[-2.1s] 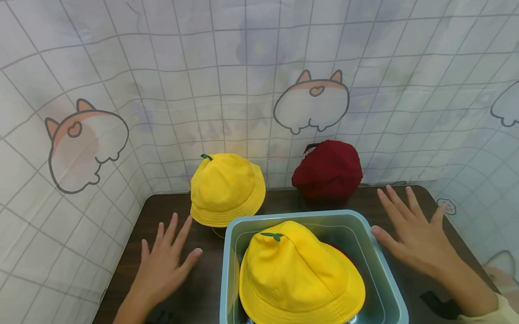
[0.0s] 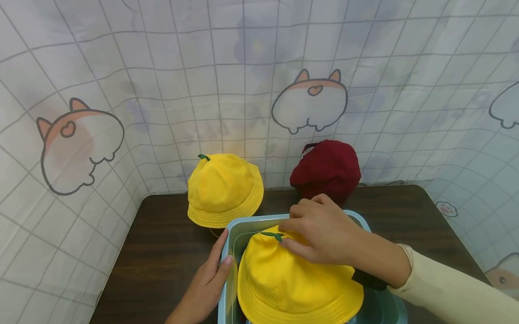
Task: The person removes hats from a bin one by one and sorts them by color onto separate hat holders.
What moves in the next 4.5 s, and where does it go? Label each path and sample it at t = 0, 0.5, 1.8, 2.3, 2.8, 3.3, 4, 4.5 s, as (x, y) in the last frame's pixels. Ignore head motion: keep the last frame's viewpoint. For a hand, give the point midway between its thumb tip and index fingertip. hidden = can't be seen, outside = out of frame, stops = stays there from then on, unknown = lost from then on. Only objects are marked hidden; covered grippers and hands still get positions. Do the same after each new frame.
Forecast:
yellow bucket hat with green sprout: (295, 275) (296, 274) (304, 267) (307, 253) (317, 230) (331, 198) (341, 160) (344, 134)
right hand: (280, 234) (288, 232) (310, 216) (320, 200) (333, 179) (350, 148) (366, 108) (373, 83)

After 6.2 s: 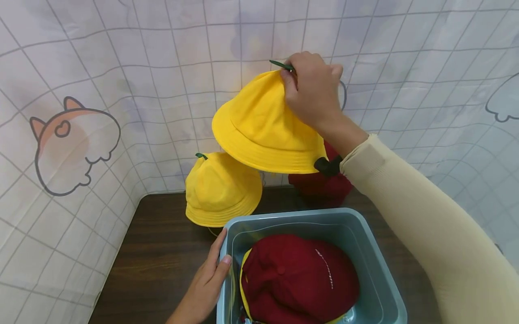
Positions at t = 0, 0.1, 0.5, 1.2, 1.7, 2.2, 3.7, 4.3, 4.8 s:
yellow bucket hat with green sprout: (268, 126) (262, 127) (239, 140) (221, 158) (215, 169) (214, 180) (219, 183) stops
right hand: (281, 73) (275, 76) (253, 90) (227, 115) (218, 128) (213, 140) (249, 135) (264, 159) (265, 184)

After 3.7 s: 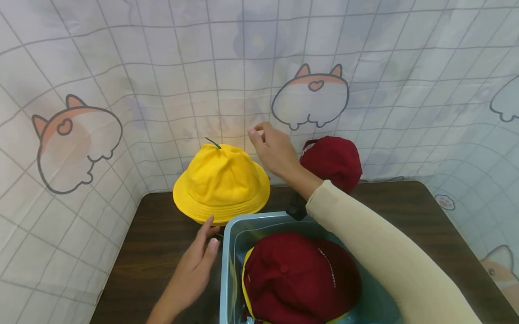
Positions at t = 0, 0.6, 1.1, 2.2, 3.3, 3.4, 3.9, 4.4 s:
left hand: (217, 223) (171, 188) (178, 187) (183, 192) (190, 193) (190, 193) (196, 170) (200, 179)
right hand: (251, 133) (266, 158) (267, 182) (267, 194) (267, 199) (267, 199) (264, 209) (259, 211)

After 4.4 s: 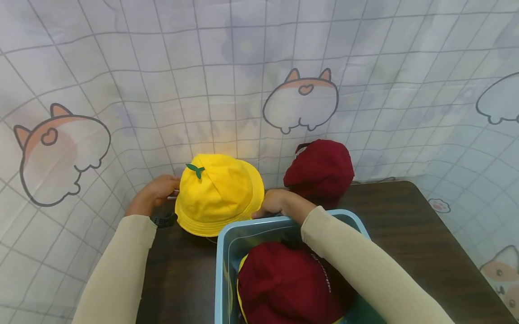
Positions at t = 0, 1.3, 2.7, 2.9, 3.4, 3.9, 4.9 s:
dark red baseball cap: (295, 283) (295, 283) (283, 289) (283, 289) (286, 285) (295, 275) (309, 225)
left hand: (192, 185) (190, 179) (232, 249) (230, 249) (230, 242) (229, 241) (226, 241)
right hand: (253, 215) (257, 209) (271, 277) (275, 282) (288, 272) (295, 252) (325, 194)

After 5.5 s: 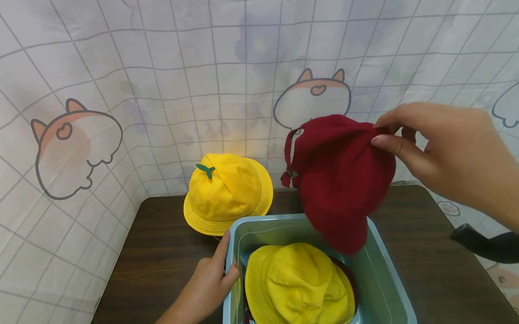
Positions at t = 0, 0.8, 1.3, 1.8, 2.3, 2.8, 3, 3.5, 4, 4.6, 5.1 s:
dark red baseball cap: (343, 178) (348, 140) (343, 145) (338, 163) (335, 168) (331, 170) stops
left hand: (234, 240) (232, 241) (233, 241) (233, 241) (233, 240) (233, 240) (236, 239) (250, 192) (285, 146) (299, 153) (296, 154)
right hand: (373, 139) (369, 99) (355, 111) (343, 129) (344, 141) (342, 155) (342, 157) (373, 138) (395, 159) (357, 202) (352, 209)

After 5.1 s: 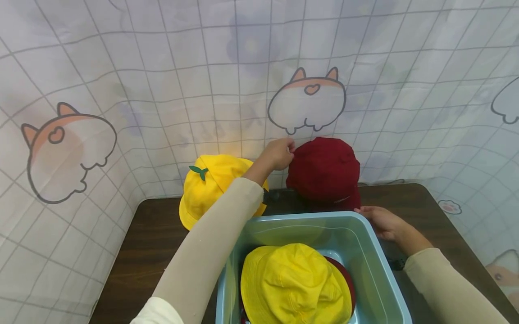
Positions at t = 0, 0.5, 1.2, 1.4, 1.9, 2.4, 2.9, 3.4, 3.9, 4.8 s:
plain yellow bucket hat: (295, 285) (295, 285) (295, 285) (295, 285) (295, 285) (295, 285) (295, 287) (295, 286) (295, 277) (274, 206)
left hand: (291, 155) (292, 158) (263, 186) (239, 208) (224, 235) (227, 240) stops
right hand: (349, 209) (352, 210) (348, 174) (326, 206) (305, 265) (302, 284) (305, 286) (306, 278) (304, 257) (283, 165)

